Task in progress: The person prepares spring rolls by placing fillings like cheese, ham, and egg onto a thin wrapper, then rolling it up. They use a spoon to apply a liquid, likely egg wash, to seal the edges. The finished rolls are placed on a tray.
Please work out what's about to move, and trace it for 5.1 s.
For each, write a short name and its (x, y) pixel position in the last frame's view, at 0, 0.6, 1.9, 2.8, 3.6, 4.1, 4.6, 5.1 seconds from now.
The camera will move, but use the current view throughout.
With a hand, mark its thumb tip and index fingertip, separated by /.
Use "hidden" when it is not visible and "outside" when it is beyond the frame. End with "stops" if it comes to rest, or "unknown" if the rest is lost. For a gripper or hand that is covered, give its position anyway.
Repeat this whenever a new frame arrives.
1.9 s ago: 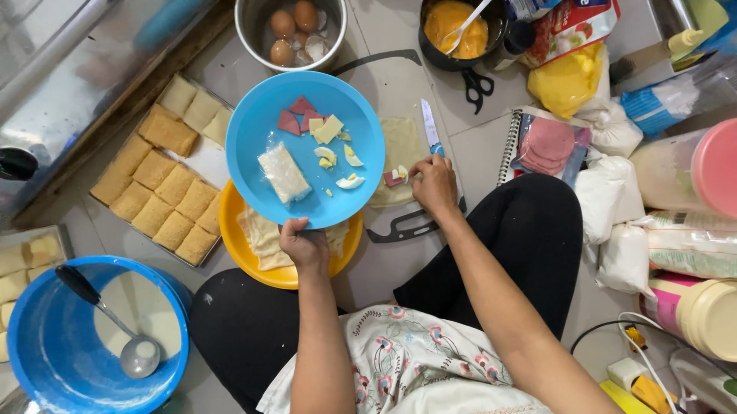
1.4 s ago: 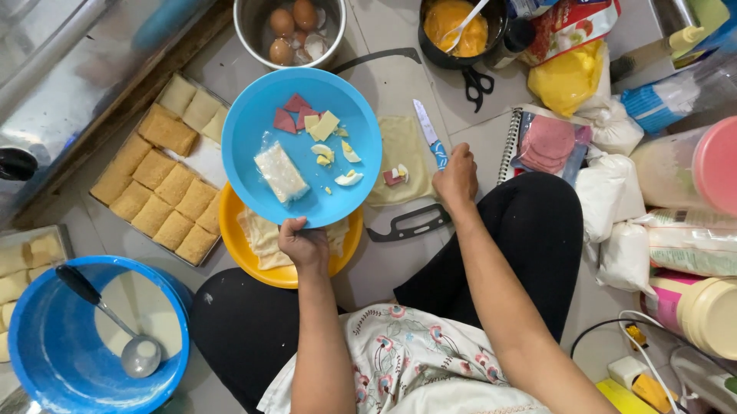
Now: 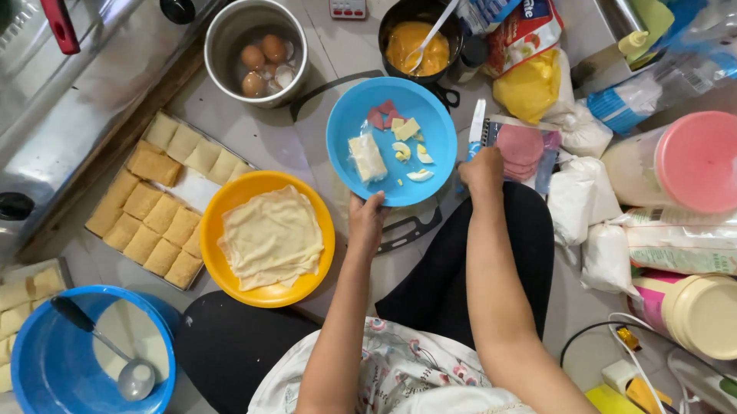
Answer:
blue plastic plate: (391, 141) (434, 137) (435, 134) (441, 130) stops
small knife with blue handle: (476, 133) hidden hidden hidden hidden hidden hidden (415, 55)
black pot of orange sauce: (419, 40) (419, 40) (419, 40) (419, 40) (419, 40) (400, 41) (378, 62) (373, 87)
left hand: (382, 193)/(361, 176) (417, 181)/(403, 175) (419, 188)/(386, 173) (407, 131)/(404, 122) (435, 72)/(439, 80) (406, 74)/(407, 81) (373, 105)/(373, 111) (368, 135)/(365, 144)
right hand: (470, 166)/(485, 156) (472, 152)/(479, 144) (497, 147)/(497, 142) (461, 88)/(457, 86) (462, 65)/(461, 62) (464, 62)/(464, 59) (456, 54)/(455, 39) (420, 69)/(432, 51)

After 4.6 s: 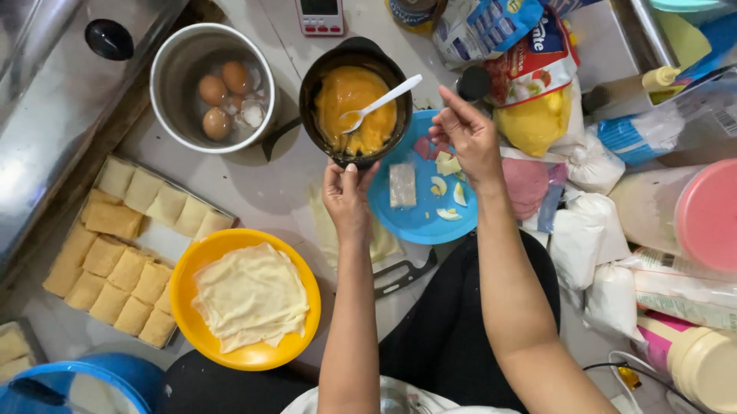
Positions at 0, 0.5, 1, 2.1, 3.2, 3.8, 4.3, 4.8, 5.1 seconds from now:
blue plastic plate: (428, 177) (428, 177) (428, 177) (428, 177) (428, 177) (437, 167) (449, 148) stops
black pot of orange sauce: (356, 105) (351, 135) (354, 140) (346, 142) (326, 99) stops
white plastic spoon: (378, 103) (378, 103) (360, 159) (349, 170) (386, 127) (386, 204) (377, 241) (372, 252) (370, 254)
left hand: (350, 164)/(351, 172) (345, 200)/(342, 210) (346, 204)/(345, 213) (342, 203)/(340, 214) (332, 155)/(335, 156) (399, 226)/(380, 206) (364, 267)/(359, 261) (347, 272)/(326, 266) (358, 268)/(326, 260)
right hand: (446, 111)/(444, 90) (403, 132)/(416, 109) (386, 145)/(381, 139) (377, 156)/(370, 152) (438, 127)/(432, 125) (432, 190)/(428, 188) (414, 222)/(411, 220) (402, 230)/(399, 229) (402, 233)/(399, 232)

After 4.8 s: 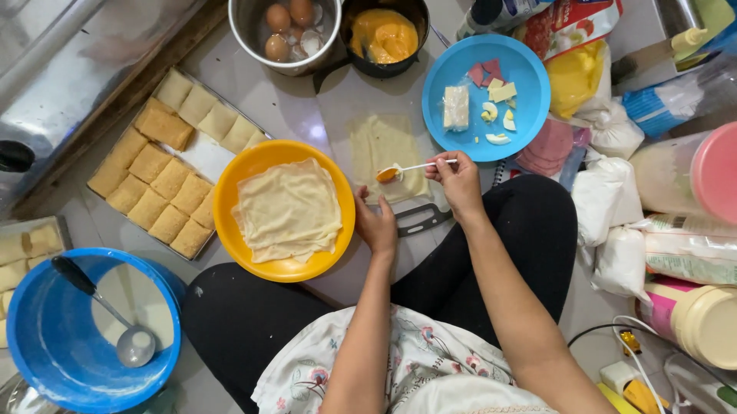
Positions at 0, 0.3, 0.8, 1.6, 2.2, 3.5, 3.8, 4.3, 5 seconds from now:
black pot of orange sauce: (385, 31) (385, 31) (385, 31) (385, 31) (385, 31) (399, 35) (409, 43) (404, 37) (390, 34)
white plastic spoon: (415, 168) (414, 168) (413, 168) (421, 167) (439, 157) (450, 39) (432, 54) (428, 77) (449, 76)
left hand: (382, 197)/(365, 187) (393, 195)/(366, 181) (388, 190)/(353, 180) (383, 190)/(353, 180) (378, 197)/(360, 178) (398, 86)/(397, 88) (402, 101)/(397, 94) (405, 98)/(401, 108) (397, 101)/(386, 95)
right hand: (441, 159)/(437, 158) (441, 160)/(438, 160) (440, 160)/(435, 159) (451, 158)/(447, 159) (474, 146)/(471, 144) (486, 37)/(484, 38) (453, 49)/(452, 52) (456, 64)/(454, 67) (484, 68)/(485, 70)

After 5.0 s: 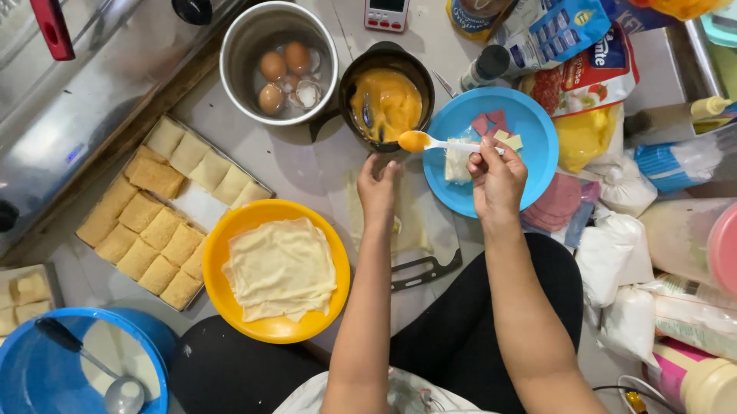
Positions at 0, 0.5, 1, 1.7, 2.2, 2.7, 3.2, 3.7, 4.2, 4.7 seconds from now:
white plastic spoon: (447, 145) (419, 221) (415, 222) (421, 222) (428, 224) (428, 227) (425, 228) (423, 227) (430, 223) (446, 176)
left hand: (393, 164)/(382, 154) (376, 262)/(354, 244) (379, 260)/(357, 246) stops
right hand: (484, 140)/(485, 141) (448, 218)/(448, 217) (441, 223)/(441, 222) (449, 223)/(450, 224) (457, 226)/(459, 228) (454, 229)/(457, 232) (449, 229)/(451, 232) (446, 226)/(447, 230) (455, 224)/(457, 228) (492, 197)/(482, 190)

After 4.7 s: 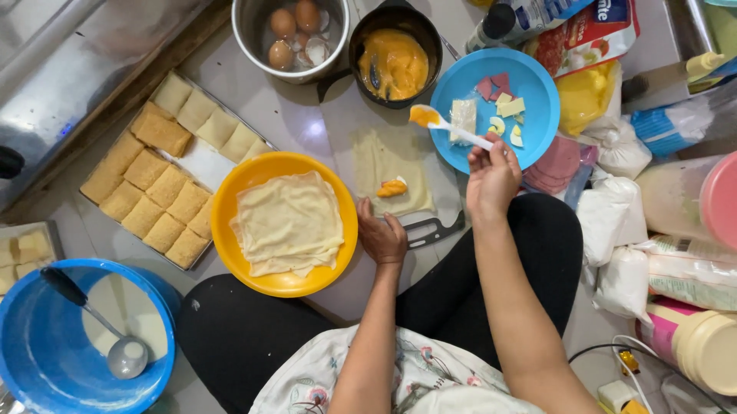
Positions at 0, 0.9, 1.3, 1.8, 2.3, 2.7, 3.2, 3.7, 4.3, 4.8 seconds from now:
white plastic spoon: (454, 130) (418, 84) stops
thin spring roll wrapper: (390, 170) (393, 171) (393, 170) (393, 160) (392, 158) (391, 159) (391, 157) (390, 157) (393, 156) (405, 157)
left hand: (385, 216)/(367, 200) (390, 221)/(390, 213) (387, 208)/(390, 206) (382, 181)/(383, 176) (384, 168)/(379, 171) (372, 171)/(372, 169) (377, 193)/(381, 176) (369, 189)/(357, 187) (380, 186)/(382, 184) (381, 192)/(378, 185)
right hand: (501, 142)/(491, 136) (424, 205)/(433, 200) (438, 194)/(428, 191) (427, 172)/(424, 173) (422, 165)/(428, 165) (428, 164)/(429, 162) (413, 174)/(410, 173) (393, 182)/(391, 179) (428, 176)/(429, 170) (353, 155)/(364, 138)

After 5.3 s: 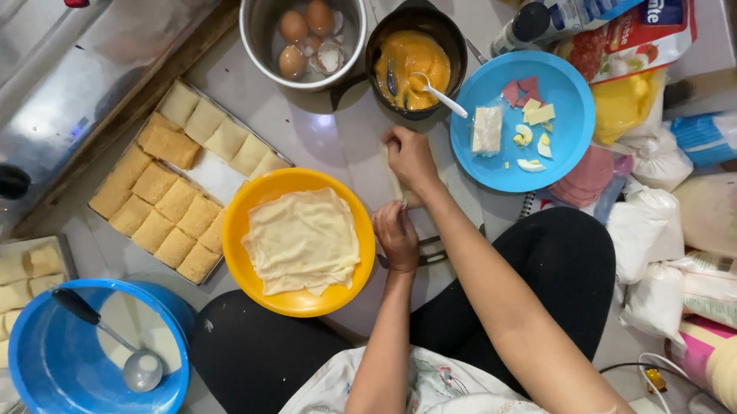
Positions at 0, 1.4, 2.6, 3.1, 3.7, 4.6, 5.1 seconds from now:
thin spring roll wrapper: (405, 182) (401, 178) (403, 175) (401, 174) (402, 173) (420, 171) (413, 170)
left hand: (403, 211)/(401, 204) (397, 211)/(399, 202) (404, 211)/(406, 203) (410, 211)/(413, 200) (410, 215)/(419, 202) (416, 197)/(394, 170) (392, 171)/(387, 173)
right hand: (391, 142)/(383, 139) (386, 169)/(391, 150) (393, 146)/(392, 138) (398, 141)/(399, 136) (390, 138)/(400, 135) (452, 178)/(453, 176) (420, 195)/(427, 192)

